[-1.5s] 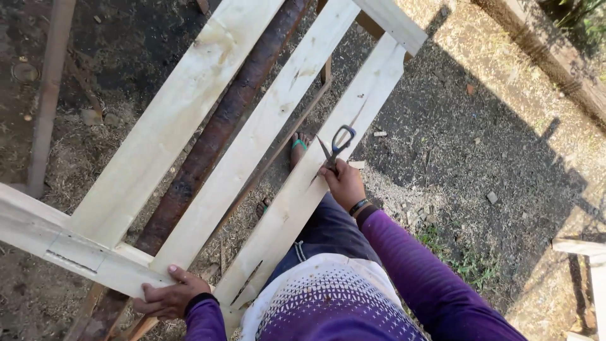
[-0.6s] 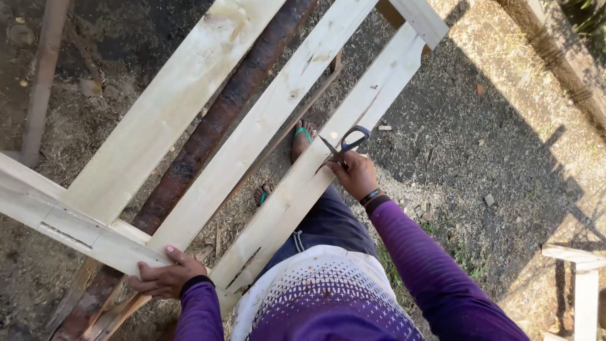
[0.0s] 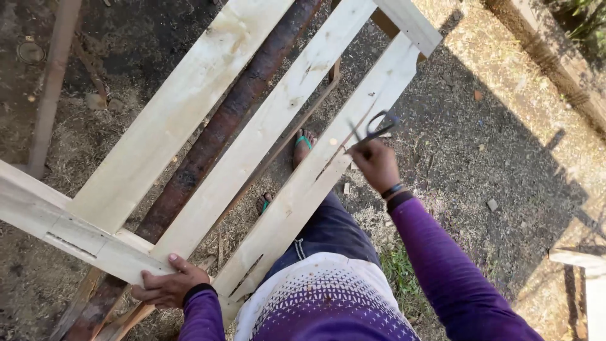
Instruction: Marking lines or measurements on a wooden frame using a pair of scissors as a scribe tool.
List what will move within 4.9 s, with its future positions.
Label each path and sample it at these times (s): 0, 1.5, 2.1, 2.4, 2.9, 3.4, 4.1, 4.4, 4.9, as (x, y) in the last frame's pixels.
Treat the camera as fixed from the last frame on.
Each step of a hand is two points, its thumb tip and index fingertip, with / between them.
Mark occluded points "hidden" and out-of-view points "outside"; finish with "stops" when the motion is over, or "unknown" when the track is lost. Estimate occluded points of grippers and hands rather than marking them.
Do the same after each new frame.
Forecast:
blue-handled scissors: (365, 138) (330, 159) (359, 128) (322, 153) (333, 135) (329, 150) (334, 150) (327, 147) (406, 101)
right hand: (352, 152)/(355, 152) (322, 171)/(330, 171) (349, 144)/(352, 143) (318, 169)/(326, 167) (339, 144)/(343, 144) (321, 167)/(329, 165) (325, 165)/(333, 163) (323, 164)/(333, 161) (377, 120)/(378, 122)

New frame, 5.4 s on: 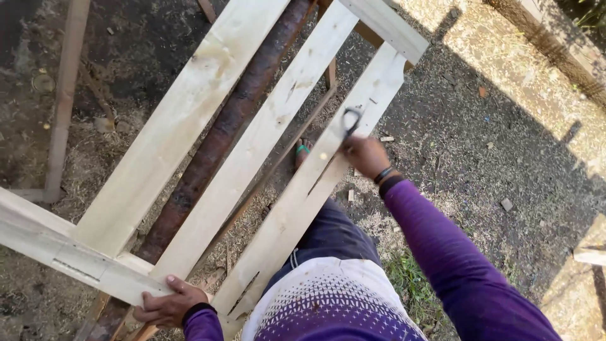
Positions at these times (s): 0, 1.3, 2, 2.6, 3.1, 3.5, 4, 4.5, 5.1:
blue-handled scissors: (348, 134) (449, 59) (310, 63) (309, 61) (274, 131) (309, 62) (296, 80) (302, 84) (306, 64)
left hand: (168, 275)/(146, 296) (314, 170)/(287, 151) (230, 237)/(237, 245) (229, 236)/(237, 245) (232, 237)/(241, 245) (228, 235)/(238, 243) (227, 235)/(243, 244) stops
right hand: (349, 146)/(348, 143) (429, 72)/(426, 73) (298, 74)/(304, 73) (297, 74)/(302, 73) (277, 134)/(279, 128) (297, 73)/(303, 74) (281, 95)/(286, 97) (293, 98)/(296, 98) (295, 74)/(302, 73)

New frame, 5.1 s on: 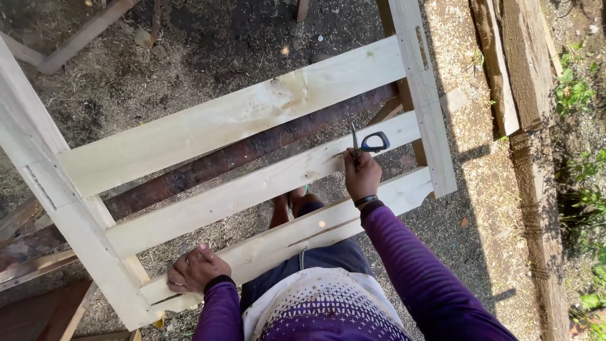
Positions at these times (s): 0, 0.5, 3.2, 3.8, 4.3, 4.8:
blue-handled scissors: (359, 150) (358, 156) (404, 250) (494, 251) (518, 149) (547, 27)
left hand: (200, 240)/(204, 253) (199, 241)/(202, 252) (223, 284)/(205, 277) (379, 127)/(354, 109) (395, 112)/(368, 105) (410, 65)/(376, 78)
right hand: (346, 152)/(350, 153) (342, 160)/(346, 163) (400, 267)/(400, 258) (497, 255)/(481, 253) unknown

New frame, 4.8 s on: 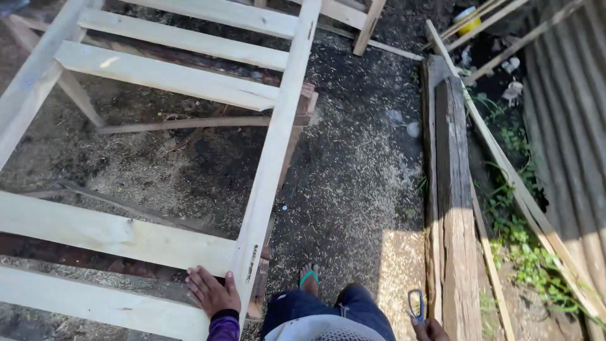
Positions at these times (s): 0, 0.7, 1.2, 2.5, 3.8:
blue-handled scissors: (419, 314) (319, 103) (246, 77) (255, 78) (273, 87)
left hand: (231, 270)/(197, 264) (247, 174)/(234, 184) (244, 171)/(240, 186) stops
right hand: (412, 316)/(419, 326) (322, 104)/(328, 102) (253, 79)/(254, 75) (256, 80)/(255, 74) (277, 89)/(276, 88)

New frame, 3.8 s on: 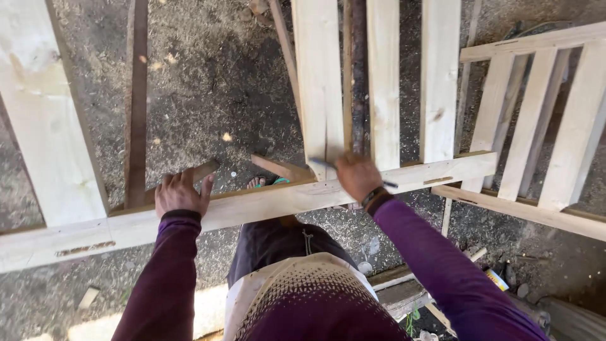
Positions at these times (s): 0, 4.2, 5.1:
blue-handled scissors: (339, 168) hidden outside
left hand: (209, 180)/(191, 179) (430, 147)/(414, 166) outside

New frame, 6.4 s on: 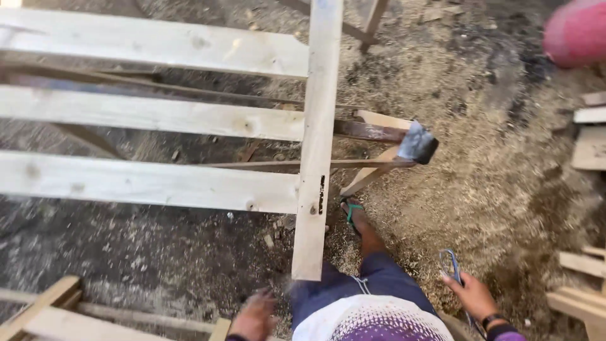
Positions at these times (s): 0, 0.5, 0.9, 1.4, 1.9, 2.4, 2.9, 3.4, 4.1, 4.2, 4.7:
blue-handled scissors: (455, 275) (479, 170) (439, 150) (383, 197) (387, 128) (325, 240) (276, 280) (184, 301) outside outside outside
wide metal putty scraper: (417, 144) (417, 144) (408, 145) (342, 217) (304, 319) (325, 310) outside outside outside outside outside
left hand: (277, 319)/(274, 298) (307, 237)/(286, 226) unknown
right hand: (445, 278)/(457, 287) (454, 179)/(466, 176) (423, 147)/(428, 149) (374, 206)/(373, 204) (385, 135)/(385, 121) (328, 248)/(321, 248) (277, 281)/(274, 276) unknown

